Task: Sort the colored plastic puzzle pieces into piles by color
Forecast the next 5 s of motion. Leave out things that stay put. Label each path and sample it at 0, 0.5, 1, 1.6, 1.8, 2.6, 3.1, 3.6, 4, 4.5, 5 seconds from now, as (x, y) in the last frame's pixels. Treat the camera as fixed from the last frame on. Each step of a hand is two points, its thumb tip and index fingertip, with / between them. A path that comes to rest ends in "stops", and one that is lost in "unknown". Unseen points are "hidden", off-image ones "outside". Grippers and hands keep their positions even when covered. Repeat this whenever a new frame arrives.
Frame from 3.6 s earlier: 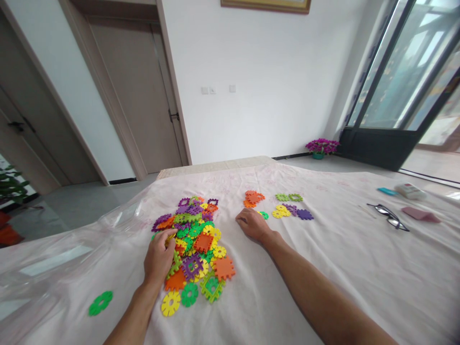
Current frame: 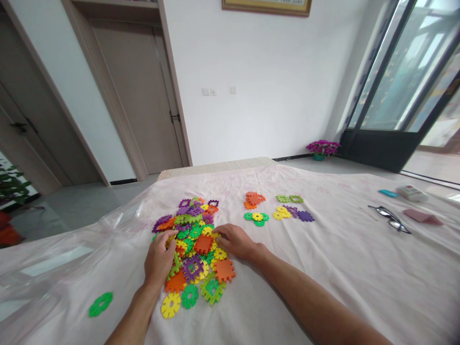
yellow round gear piece: (215, 236) (227, 224) (241, 214) (272, 205) (272, 206) (272, 210) stops
right hand: (218, 241)/(212, 236) (229, 221)/(224, 219) (245, 210)/(240, 206) (277, 202)/(272, 198) (268, 204)/(264, 201) (266, 204)/(262, 202) (250, 214)/(249, 216) (250, 215)/(246, 214) (250, 214)/(247, 212) (249, 216)/(245, 215) (248, 216)/(245, 215)

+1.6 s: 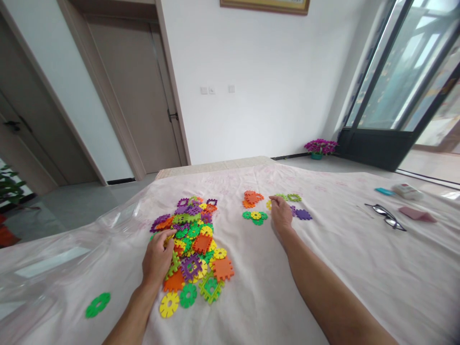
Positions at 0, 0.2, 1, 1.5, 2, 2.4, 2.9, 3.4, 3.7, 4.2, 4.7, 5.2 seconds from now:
right hand: (276, 201)/(270, 197) (266, 203)/(262, 200) (264, 203)/(260, 201) (249, 213)/(247, 215) (248, 214)/(245, 213) (248, 213)/(245, 210) (247, 215)/(243, 213) stops

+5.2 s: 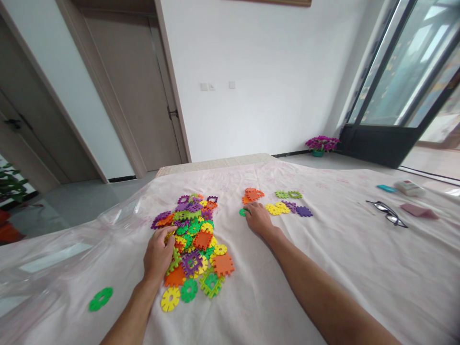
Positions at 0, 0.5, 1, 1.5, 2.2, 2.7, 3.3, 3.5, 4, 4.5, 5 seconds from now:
yellow round gear piece: (207, 228) (207, 228) (207, 228) (207, 228) (207, 228) (207, 228) (211, 227) (234, 204) (250, 206) (266, 208) (283, 209)
right hand: (247, 212)/(244, 211) (247, 212)/(244, 211) (246, 211)/(244, 210) (245, 211)/(243, 210) (228, 222)/(224, 218) (213, 235)/(201, 225) (218, 223)/(215, 226) (238, 206)/(234, 203) (283, 199)/(282, 197) (277, 201)/(277, 199) (221, 230)/(214, 220)

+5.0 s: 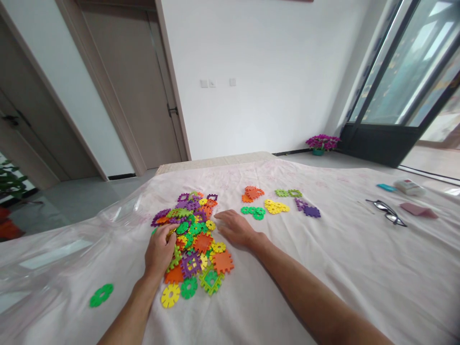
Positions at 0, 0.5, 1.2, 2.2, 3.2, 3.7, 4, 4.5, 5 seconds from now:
yellow round gear piece: (210, 225) (222, 222) hidden hidden hidden hidden hidden hidden hidden
solid orange square piece: (203, 242) (203, 242) (203, 242) (217, 218) (243, 199) stops
yellow round gear piece: (219, 247) (219, 247) (219, 247) (219, 247) (219, 247) (220, 246) (224, 238) (224, 239) (227, 234)
solid orange square piece: (223, 262) (223, 262) (223, 262) (223, 262) (223, 262) (221, 257) (219, 254) stops
right hand: (220, 228)/(214, 218) (224, 218)/(219, 218) (256, 199)/(252, 198) (221, 218)/(222, 223) (225, 230)/(224, 227) (226, 263)/(219, 245) (223, 250)/(221, 243) (225, 261)/(216, 244) (223, 249)/(223, 243)

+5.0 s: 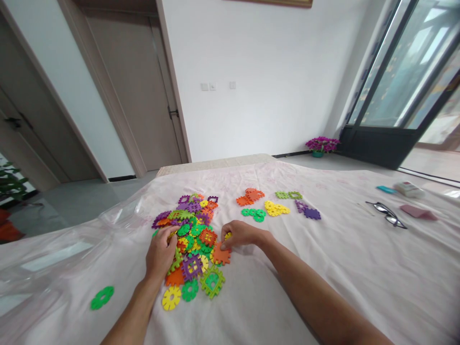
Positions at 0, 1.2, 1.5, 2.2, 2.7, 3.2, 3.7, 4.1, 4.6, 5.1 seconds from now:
yellow round gear piece: (228, 236) (231, 228) (231, 229) (229, 230) (227, 229) (227, 230) (226, 232) (226, 232) (231, 222) (244, 206)
solid orange square piece: (221, 253) (218, 227) (218, 228) (217, 229) (215, 231) stops
right hand: (224, 251)/(224, 245) (226, 222)/(226, 223) (227, 222)/(226, 222) (224, 224)/(224, 225) (223, 231)/(220, 228) (224, 232)/(219, 230) (224, 231)/(219, 229) (224, 230)/(219, 230) (229, 217)/(227, 219) (245, 202)/(242, 202)

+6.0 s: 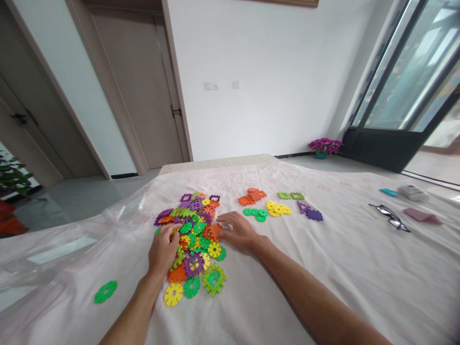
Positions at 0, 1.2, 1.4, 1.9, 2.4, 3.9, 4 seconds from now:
orange square frame piece: (211, 233) (211, 233) (211, 233) (211, 233) (214, 234) (247, 202) (247, 202)
solid orange square piece: (216, 230) (247, 201) (244, 201) (235, 199) stops
right hand: (222, 232)/(217, 223) (241, 205)/(244, 200) (241, 212)/(242, 201) (234, 218)/(230, 215) (216, 238)/(214, 234) (224, 235)/(220, 235) (225, 233)/(220, 235)

